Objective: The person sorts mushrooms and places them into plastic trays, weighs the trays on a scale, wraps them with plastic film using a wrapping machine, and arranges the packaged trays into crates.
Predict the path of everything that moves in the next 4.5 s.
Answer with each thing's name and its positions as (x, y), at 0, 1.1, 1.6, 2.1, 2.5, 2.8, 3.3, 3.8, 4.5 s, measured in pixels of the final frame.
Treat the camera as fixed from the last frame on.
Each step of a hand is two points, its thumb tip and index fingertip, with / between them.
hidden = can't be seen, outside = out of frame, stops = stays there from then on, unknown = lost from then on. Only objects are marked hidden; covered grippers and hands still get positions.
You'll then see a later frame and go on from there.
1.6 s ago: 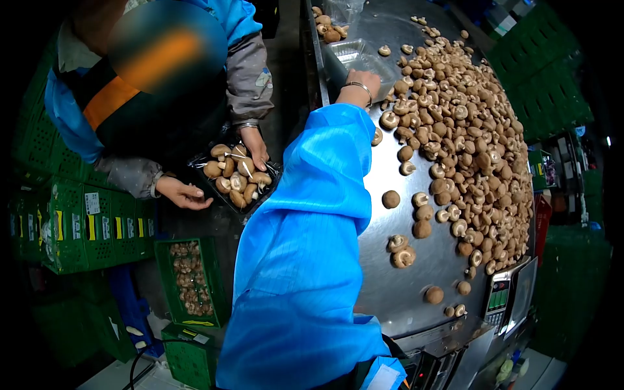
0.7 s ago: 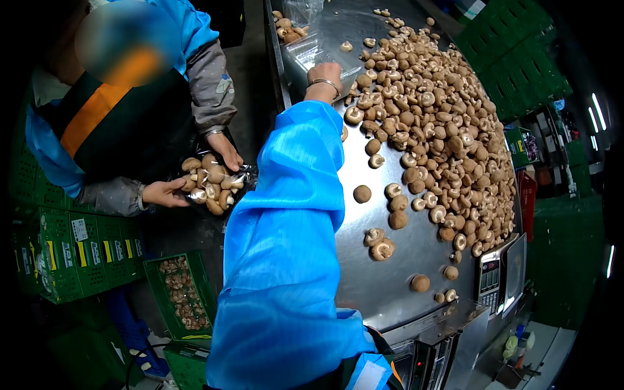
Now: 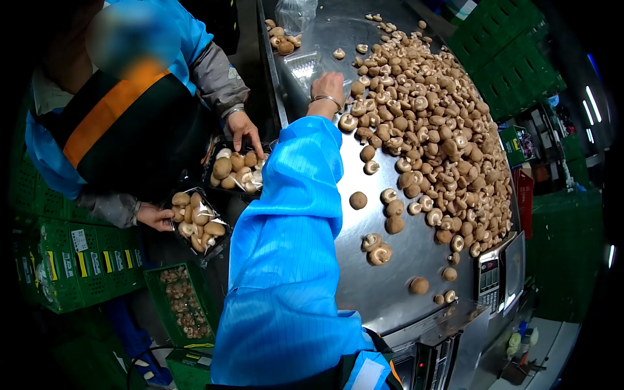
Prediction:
clear plastic mushroom tray: (318, 74) (383, 312) (396, 331) (443, 286) (434, 291) (438, 215) (428, 216) (456, 258) (483, 340)
left hand: (338, 83)/(338, 82) (373, 348)/(374, 342) (368, 358)/(367, 356) (369, 279)/(393, 253) (391, 204)/(406, 164) (427, 190)/(426, 158) (426, 210)/(441, 194) (426, 282)/(460, 263) (479, 324)/(494, 319)
right hand: (372, 315)/(368, 313) (392, 331)/(405, 316) (391, 331)/(412, 316) (448, 295)/(471, 289) (441, 299)/(464, 296) (442, 222)/(458, 233) (430, 227)/(432, 224) (438, 272)/(441, 268) (462, 355)/(472, 337)

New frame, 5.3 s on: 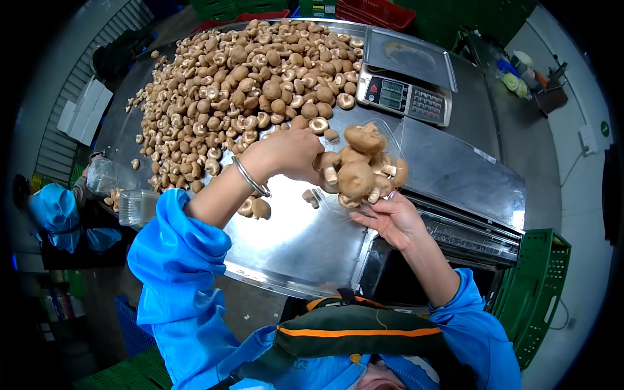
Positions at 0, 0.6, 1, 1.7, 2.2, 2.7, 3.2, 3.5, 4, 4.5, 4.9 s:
clear plastic mushroom tray: (363, 166) (335, 160) (346, 127) (411, 56) (412, 57) (412, 57) (433, 57) (467, 155) (489, 189) (489, 196) (482, 191)
brown shiitake mushroom: (311, 197) (311, 197) (311, 197) (313, 192) (209, 168) hidden hidden hidden hidden hidden hidden
left hand: (312, 181)/(306, 165) (288, 166)/(281, 156) (248, 137)/(246, 136) (309, 208)/(316, 197) (217, 172)/(217, 169) (263, 154)/(264, 151) (252, 177)/(253, 174) (396, 171)/(403, 151) (476, 212)/(491, 172) (483, 220)/(494, 176) (431, 231)/(420, 221)
right hand: (373, 206)/(368, 181) (345, 194)/(345, 173) (363, 155)/(359, 145) (415, 69)/(414, 68) (492, 81)/(491, 90) (442, 73)/(440, 76) (456, 87)/(452, 83) (490, 188)/(483, 179) (500, 192)/(505, 164) (494, 213)/(513, 187) (510, 245)/(513, 246)

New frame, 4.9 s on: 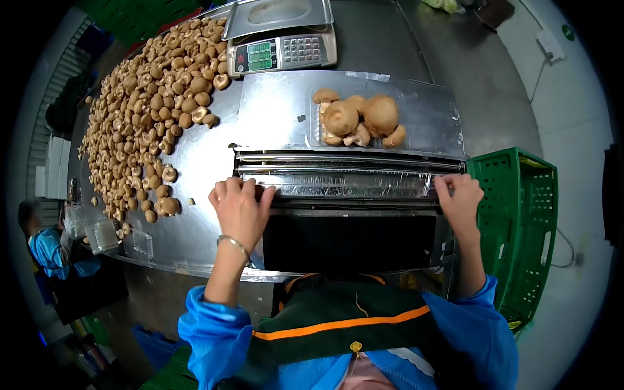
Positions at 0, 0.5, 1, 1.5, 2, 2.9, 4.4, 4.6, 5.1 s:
clear plastic mushroom tray: (358, 121) (358, 121) (358, 121) (358, 121) (361, 125) (346, 235) (517, 194) (511, 193) hidden
sheet of clear plastic film: (349, 184) (348, 195) (361, 165) (359, 75) (361, 121) (342, 239) (518, 192) (512, 191) hidden
left hand: (276, 189)/(258, 181) (258, 207)/(243, 220) (263, 177)/(248, 193) (230, 7)/(260, 2) (318, 85)/(327, 86) (270, 215)/(277, 225) (194, 169)/(195, 161) (162, 220)/(160, 217) (132, 222)/(126, 226)
right hand: (437, 180)/(444, 180) (450, 211)/(450, 220) (464, 165)/(472, 181) (477, 62)/(457, 65) (400, 104)/(386, 105) (409, 243)/(403, 235) (531, 196)/(526, 195) (525, 188)/(523, 188) (534, 139)/(533, 134)

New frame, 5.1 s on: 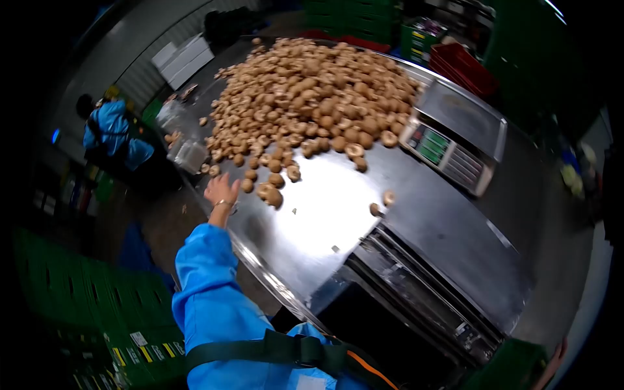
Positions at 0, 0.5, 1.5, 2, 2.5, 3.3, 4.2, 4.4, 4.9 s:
clear plastic mushroom tray: hidden (186, 152) (263, 172) (324, 185) (332, 167) (300, 119) (321, 133) (328, 146) (340, 175)
left hand: (234, 180)/(225, 176) (190, 164)/(190, 162) (240, 196)/(245, 191) (255, 206)/(255, 185) (285, 169)/(268, 141) (279, 110)/(272, 90) (285, 106)/(286, 105) (314, 140)/(315, 123) (271, 141)/(261, 116)
right hand: (558, 348)/(560, 343) (292, 239)/(294, 233) (287, 146)/(284, 155) (325, 197)/(344, 183) (339, 174)/(367, 160) (301, 119)/(316, 114) (311, 146)/(340, 131) (318, 152)/(342, 151) (343, 185)/(366, 166)

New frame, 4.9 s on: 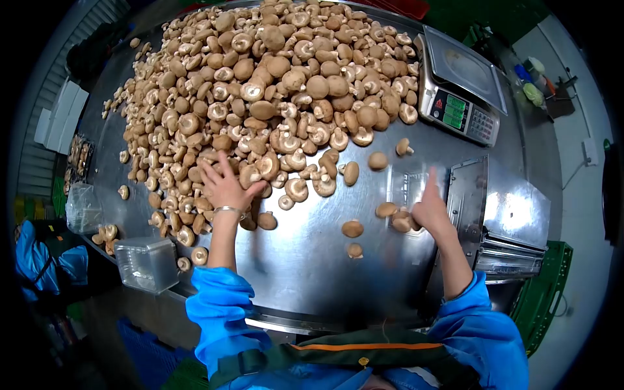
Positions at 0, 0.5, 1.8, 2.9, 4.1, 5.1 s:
clear plastic mushroom tray: (411, 195) (295, 178) (509, 119) (496, 84) (496, 84) (542, 135)
left hand: (267, 181)/(224, 150) (273, 164)/(251, 141) (425, 223)/(402, 200) (403, 212)/(401, 205) (469, 52)/(463, 34) (524, 126)/(515, 120)
right hand: (414, 203)/(429, 169) (290, 190)/(311, 174) (511, 141)/(504, 131) (532, 136)/(528, 128) (533, 120)/(533, 119) (540, 157)/(538, 150)

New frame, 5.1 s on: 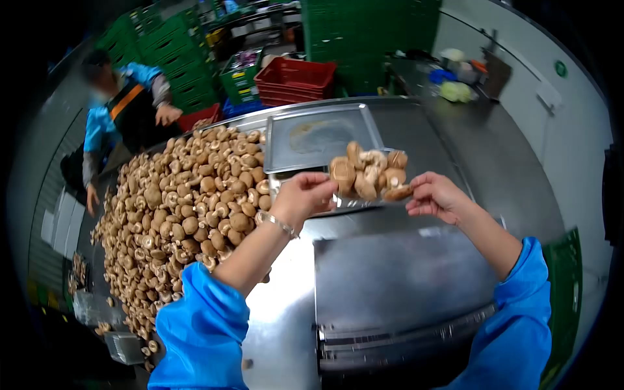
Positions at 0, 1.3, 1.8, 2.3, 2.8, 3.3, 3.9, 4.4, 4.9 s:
clear plastic mushroom tray: (370, 175) (478, 320) (434, 274) (455, 372) (425, 372) outside (542, 362) (546, 305) (542, 270)
sheet of clear plastic film: hidden (460, 378) (447, 277) outside (427, 386) outside (547, 363) hidden hidden
left hand: (333, 185)/(328, 182) outside (425, 253)/(425, 250) outside/(449, 373) (367, 386)/(371, 388) outside outside/(494, 388) unknown
right hand: (416, 193)/(413, 184) (525, 347)/(527, 351) (464, 241)/(455, 245) (519, 349)/(495, 344) (475, 369)/(463, 374) outside unknown

